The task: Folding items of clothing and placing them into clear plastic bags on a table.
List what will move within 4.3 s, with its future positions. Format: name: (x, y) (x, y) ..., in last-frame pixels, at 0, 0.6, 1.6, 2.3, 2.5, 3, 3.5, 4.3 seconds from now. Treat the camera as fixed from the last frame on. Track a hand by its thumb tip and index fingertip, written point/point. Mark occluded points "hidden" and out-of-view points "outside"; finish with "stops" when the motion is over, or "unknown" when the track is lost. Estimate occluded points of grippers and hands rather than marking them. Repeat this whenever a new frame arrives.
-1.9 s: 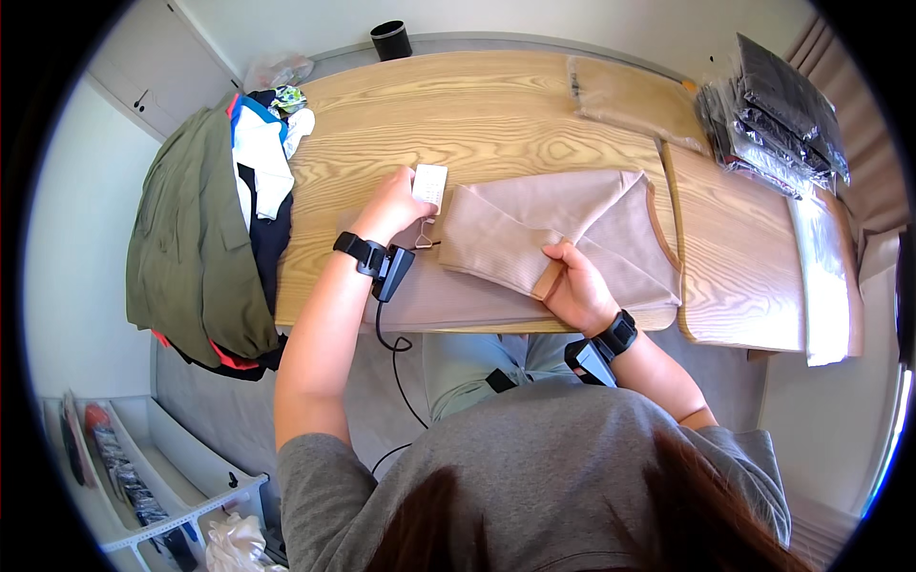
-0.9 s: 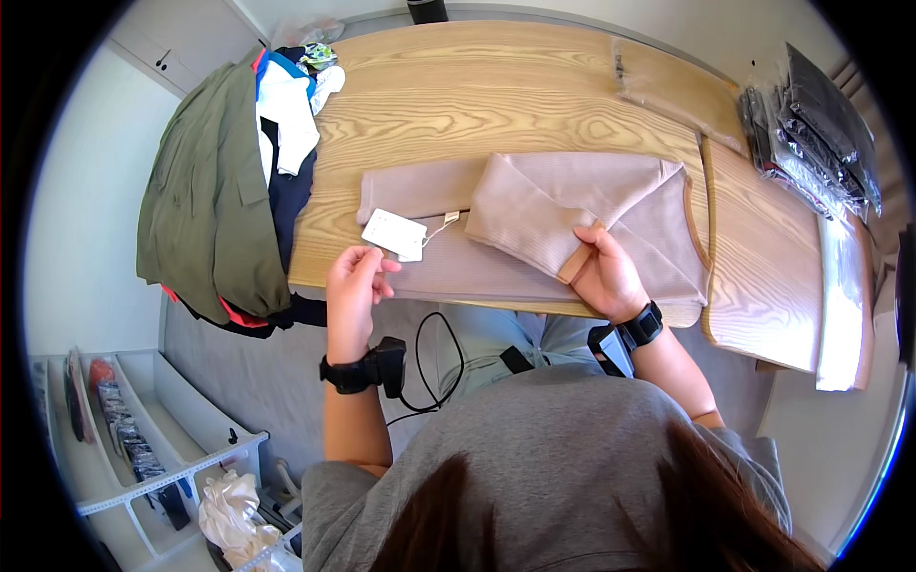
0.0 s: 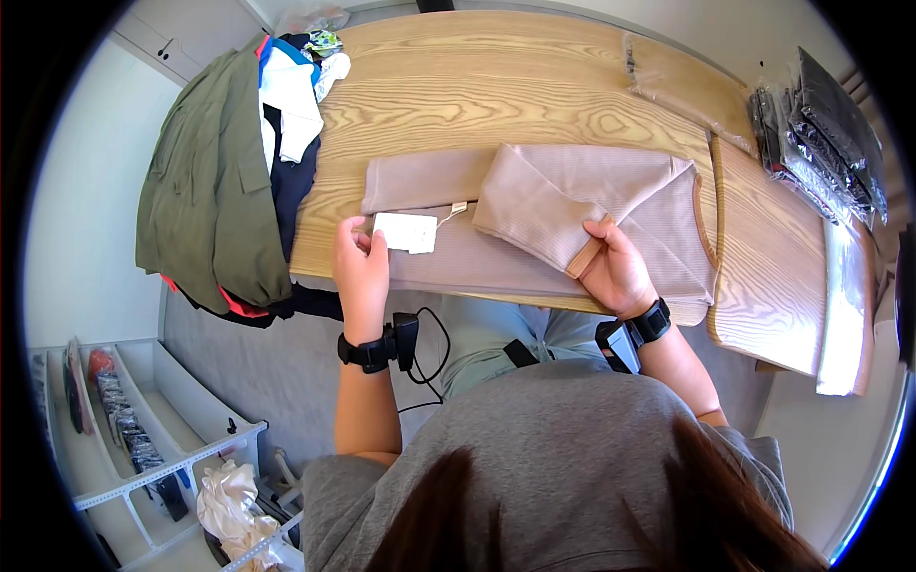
beige sweater with tan collar: (547, 226) (539, 227) (540, 223) (545, 221) (543, 227) (549, 224) (546, 225) (597, 218)
left hand: (383, 233)/(367, 222) (361, 246)/(344, 232) (372, 188)/(358, 194) (382, 200)/(376, 214) (369, 217)/(374, 231) (382, 226)/(387, 230) (370, 217)/(381, 216) (521, 194)/(521, 170)
right hand: (590, 222)/(564, 206) (464, 195)/(443, 172) (586, 251)/(582, 207) (543, 269)/(546, 226) (547, 269)/(546, 226) (477, 277)/(482, 219) (493, 282)/(496, 226) (568, 202)/(558, 200)

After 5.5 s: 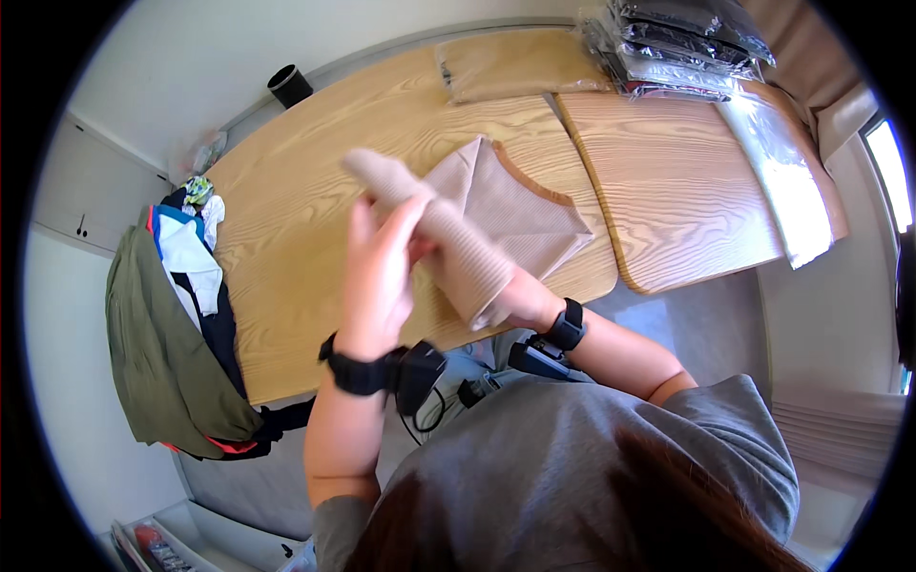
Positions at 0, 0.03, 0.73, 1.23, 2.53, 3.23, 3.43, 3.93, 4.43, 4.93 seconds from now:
beige sweater with tan collar: (472, 229) (484, 223) (498, 214) (495, 217) (502, 211) (539, 220) (499, 231) (510, 217) (488, 210) (488, 210)
left hand: (419, 198)/(402, 178) (438, 181)/(415, 163) (510, 216)/(490, 173) (525, 233)/(503, 186) (405, 195)/(394, 186) (496, 271)/(517, 216) (430, 306)/(487, 284) (504, 311)/(527, 283) (483, 298)/(499, 264) (477, 301)/(490, 266)
right hand: (468, 258)/(443, 243) (480, 247)/(454, 239) (522, 236)/(496, 228) (565, 191)/(568, 200) (556, 256)/(542, 231) (577, 232)/(565, 202) (574, 215)/(549, 217) (551, 249)/(552, 217) (759, 172)/(765, 168) (766, 185)/(769, 189)

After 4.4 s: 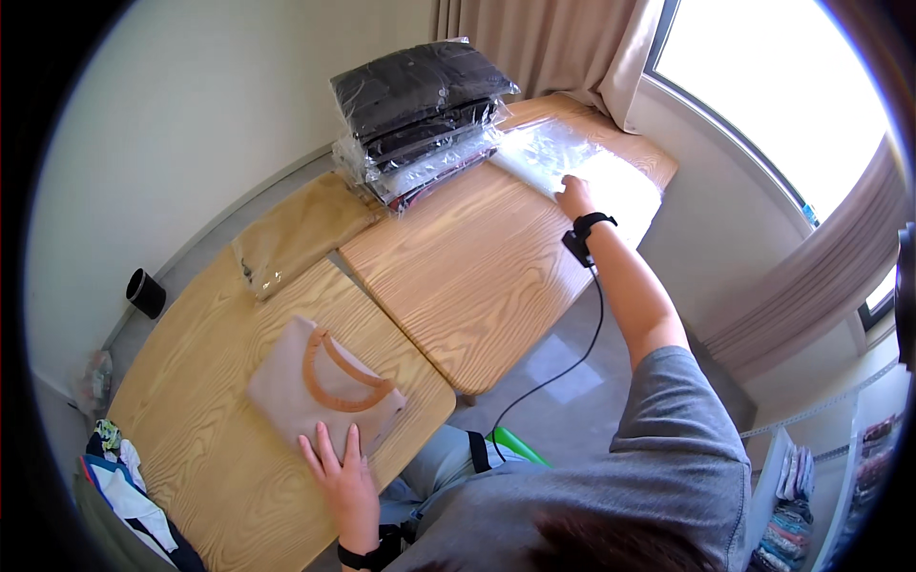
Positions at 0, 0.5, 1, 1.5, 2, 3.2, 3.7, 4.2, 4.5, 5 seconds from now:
beige sweater with tan collar: (326, 386) (326, 386) (326, 386) (326, 386) (326, 386) (397, 368) (391, 384) (412, 370) (411, 376) (386, 406)
clear plastic bag: (580, 169) (569, 176) (580, 132) (285, 423) (222, 463) (227, 480) (205, 503) (230, 469) (224, 462) (228, 476)
left hand: (361, 464)/(355, 433) (357, 469)/(349, 438) (361, 467)/(350, 438) (316, 516)/(277, 484) (262, 523)/(231, 513) (227, 524)/(232, 519) (196, 559)/outside (344, 494)/(298, 465) (315, 518)/(289, 495) (316, 523)/(286, 503)
right hand: (554, 193)/(559, 184) (570, 195)/(576, 196) (581, 146)/(581, 145) (289, 466)/(286, 457) (319, 439)/(306, 412) (434, 369)/(412, 357) (425, 381)/(403, 367) (453, 375)/(426, 362) (454, 379)/(426, 366) (428, 403)/(398, 389)

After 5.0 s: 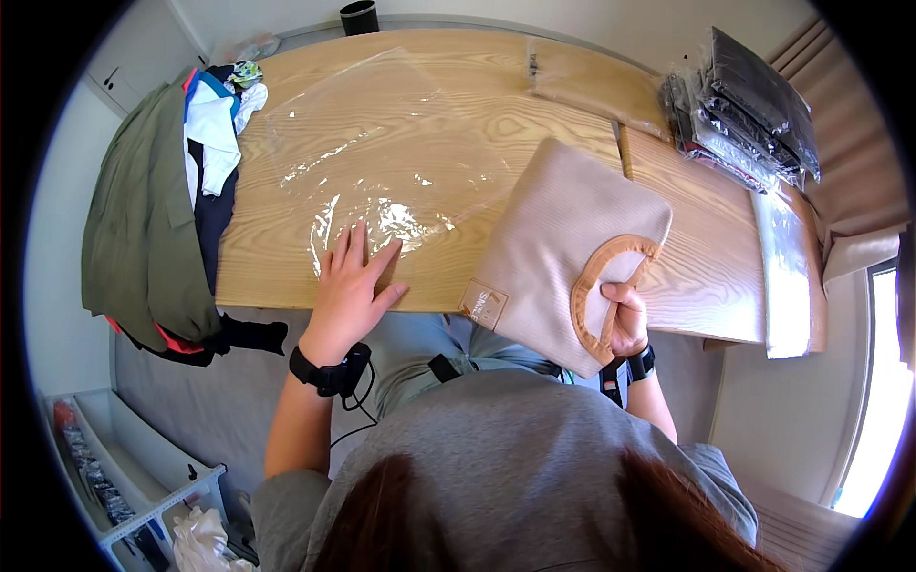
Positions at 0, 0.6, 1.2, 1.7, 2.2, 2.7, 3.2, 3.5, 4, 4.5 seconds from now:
beige sweater with tan collar: (570, 257) (513, 271) (497, 278) (470, 235) (437, 207) (409, 193) (343, 144) (346, 142) stops
clear plastic bag: (384, 169) (375, 170) (376, 160) (386, 162) (379, 174) (368, 174) (370, 181) (363, 185) (372, 191) (382, 206)
left hand: (396, 284)/(391, 243) (384, 267)/(382, 233) (354, 253)/(361, 204) (366, 262)/(387, 206) (416, 324)/(433, 320) (467, 292)/(441, 256) (457, 356)/(438, 301) (452, 359)/(434, 306) (445, 367)/(434, 320) (268, 230)/(281, 247)
right hand: (605, 290)/(588, 257) (558, 294)/(538, 256) (544, 298)/(522, 262) (506, 247)/(484, 230) (466, 224)/(446, 217) (429, 207)/(403, 206) (353, 157)/(338, 159) (354, 156)/(345, 154) (346, 206)/(337, 216) (460, 142)/(473, 155)

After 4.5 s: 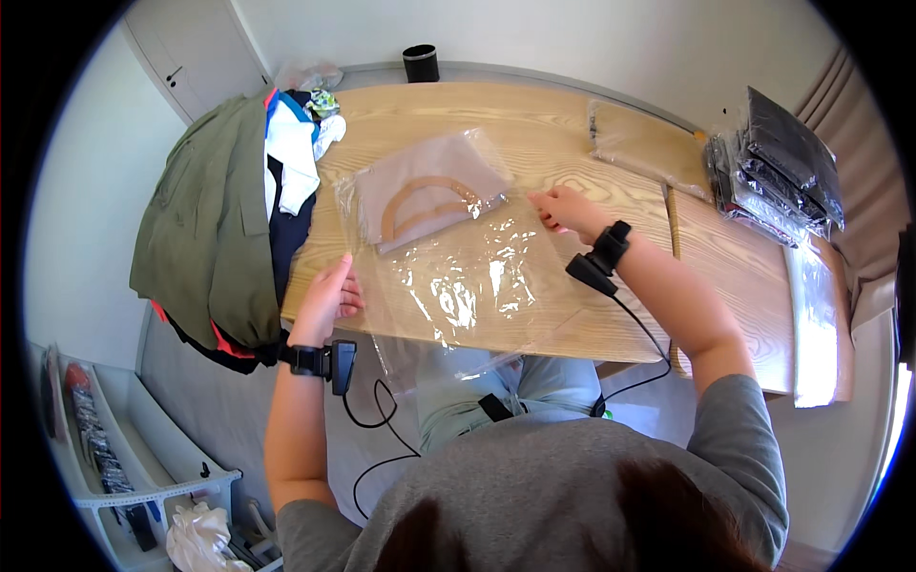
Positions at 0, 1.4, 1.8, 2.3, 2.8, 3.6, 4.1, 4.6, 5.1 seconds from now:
beige sweater with tan collar: (432, 189) (432, 189) (495, 248) (492, 259) (483, 258) stops
clear plastic bag: (455, 250) (505, 267) (507, 270) (497, 250) (484, 258) stops
left hand: (345, 257)/(353, 275) (415, 323)/(434, 307) (396, 282)/(411, 309) (384, 277)/(397, 312) (386, 282)/(386, 321) (476, 297)/(473, 237) unknown
right hand: (530, 198)/(540, 211) (603, 281)/(575, 265) (597, 265)/(588, 266) (596, 255)/(593, 285) (599, 251)/(604, 240) (493, 281)/(484, 240) (494, 294)/(486, 251) (505, 291)/(499, 255) (504, 299)/(496, 261)

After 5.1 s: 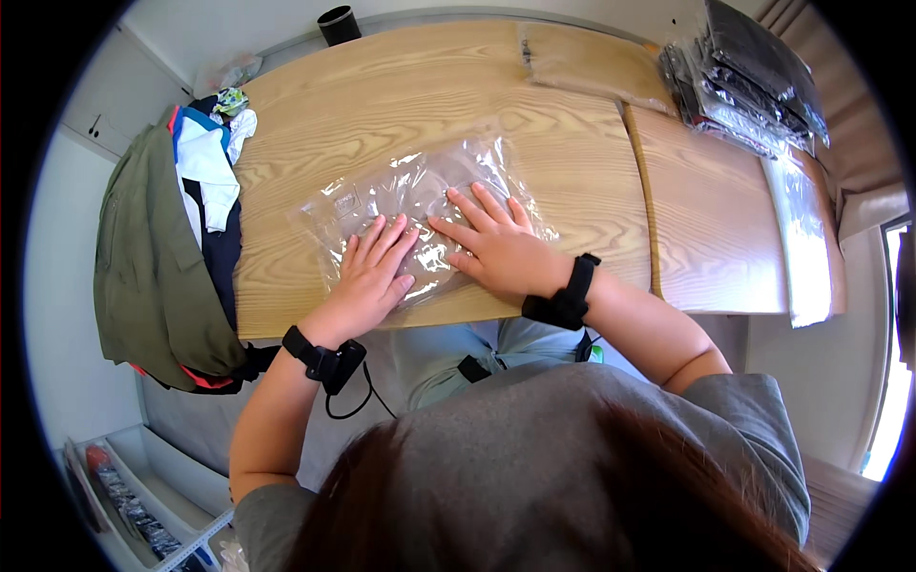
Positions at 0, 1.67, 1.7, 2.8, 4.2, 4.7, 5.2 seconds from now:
beige sweater with tan collar: (429, 226) (397, 205) (397, 202) (470, 224) (470, 224) (467, 217) (481, 207)
clear plastic bag: (429, 223) (397, 201) (397, 198) (472, 224) (472, 224) (467, 221) (481, 209)
left hand: (406, 279)/(410, 234) (324, 274)/(305, 242) (326, 269)/(310, 243) (463, 285)/(453, 221) (434, 252)/(423, 197) (378, 247)/(361, 253) (383, 247)/(376, 252)
right hand: (454, 260)/(438, 221) (496, 190)/(496, 180) (499, 187)/(503, 176) (483, 255)/(476, 213) (492, 247)/(502, 186) (549, 227)/(571, 218) (612, 190)/(576, 197)

